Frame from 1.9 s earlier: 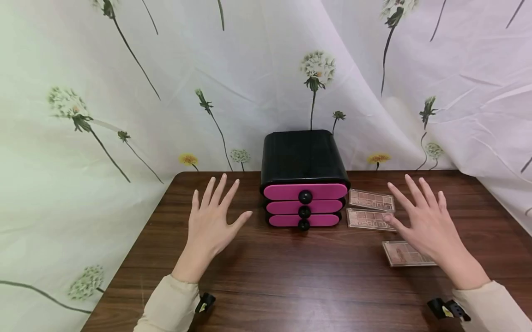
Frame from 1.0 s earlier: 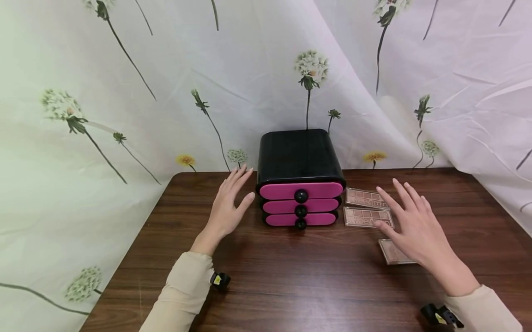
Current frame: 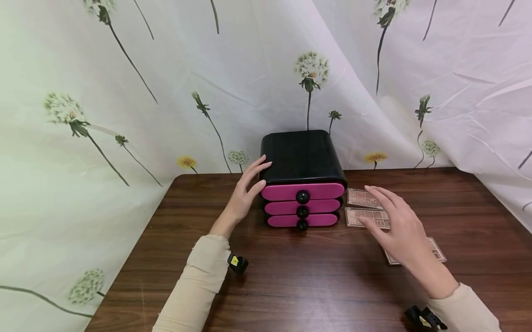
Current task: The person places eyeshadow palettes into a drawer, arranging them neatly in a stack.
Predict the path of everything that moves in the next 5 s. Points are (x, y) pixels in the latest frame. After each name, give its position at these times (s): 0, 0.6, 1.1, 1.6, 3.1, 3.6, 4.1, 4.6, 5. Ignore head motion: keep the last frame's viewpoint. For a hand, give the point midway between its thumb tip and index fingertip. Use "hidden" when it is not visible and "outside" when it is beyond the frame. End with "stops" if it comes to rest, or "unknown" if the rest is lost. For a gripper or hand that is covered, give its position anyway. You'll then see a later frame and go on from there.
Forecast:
pink drawer with black knob: (303, 192) (303, 192) (303, 192) (303, 192) (303, 195) (303, 197) (304, 201) stops
right hand: (351, 202) (320, 201) (304, 202) (292, 200) (292, 204) (293, 208) (294, 213) (295, 217) (295, 220)

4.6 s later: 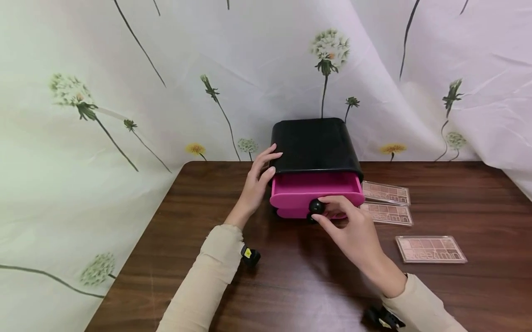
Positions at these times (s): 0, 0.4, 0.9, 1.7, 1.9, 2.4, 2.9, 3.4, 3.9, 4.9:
pink drawer with black knob: (317, 196) (317, 198) (316, 199) (317, 203) (317, 204) (317, 203) (317, 204) (317, 206) stops
right hand: (306, 210) (306, 213) (305, 217) (307, 222) (306, 223) (306, 222) (307, 225) (306, 228) (306, 230) (319, 235)

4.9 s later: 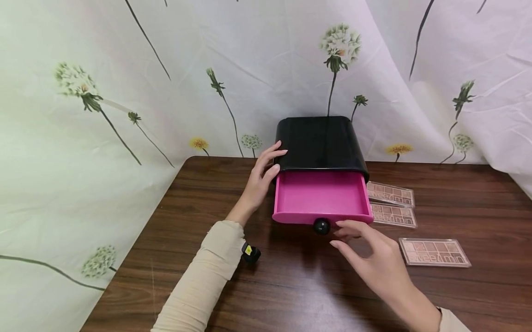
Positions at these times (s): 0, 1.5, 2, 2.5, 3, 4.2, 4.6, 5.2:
clear-cased eyeshadow palette: (435, 253) (435, 253) (435, 253) (435, 253) (437, 258) hidden (435, 235) (421, 217)
right hand: (324, 235) (420, 252) (433, 255) (433, 261) (439, 264) unknown

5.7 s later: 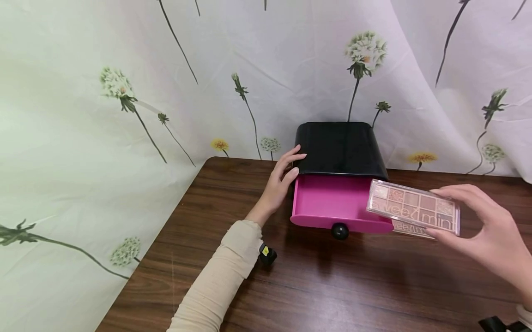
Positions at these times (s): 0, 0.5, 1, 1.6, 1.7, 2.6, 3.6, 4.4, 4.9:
clear-cased eyeshadow palette: (413, 207) (374, 201) (358, 197) (345, 199) (343, 199) (341, 205) stops
right hand: (417, 213) (379, 204) (359, 197) (348, 199) (346, 199) (377, 199) (417, 221) (414, 229) (412, 229)

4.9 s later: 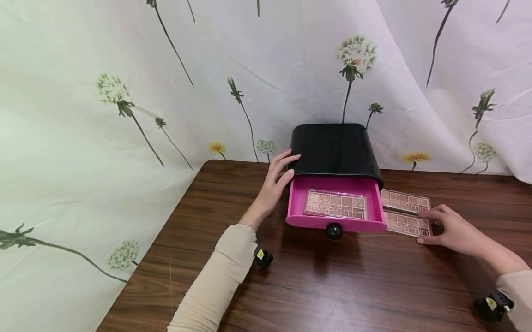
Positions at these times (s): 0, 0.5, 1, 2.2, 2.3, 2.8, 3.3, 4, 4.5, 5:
clear-cased eyeshadow palette: (407, 225) (406, 226) (413, 222) (444, 219) (446, 216) (430, 209) (384, 202) (351, 199) (345, 200) (341, 202)
right hand: (406, 228) (404, 230) (415, 225) (456, 223) (459, 221) (443, 212) (392, 206) (358, 200) (350, 201) (347, 201)

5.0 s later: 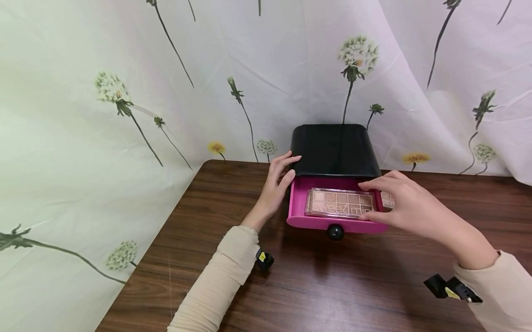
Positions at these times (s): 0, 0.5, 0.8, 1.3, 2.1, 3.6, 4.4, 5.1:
clear-cased eyeshadow palette: (388, 199) (388, 199) (388, 199) (388, 199) (388, 199) (416, 210) (420, 208) (429, 214)
right hand: (348, 202) (366, 198) (385, 199) (407, 200) (408, 199) (405, 210) (422, 215) (437, 224)

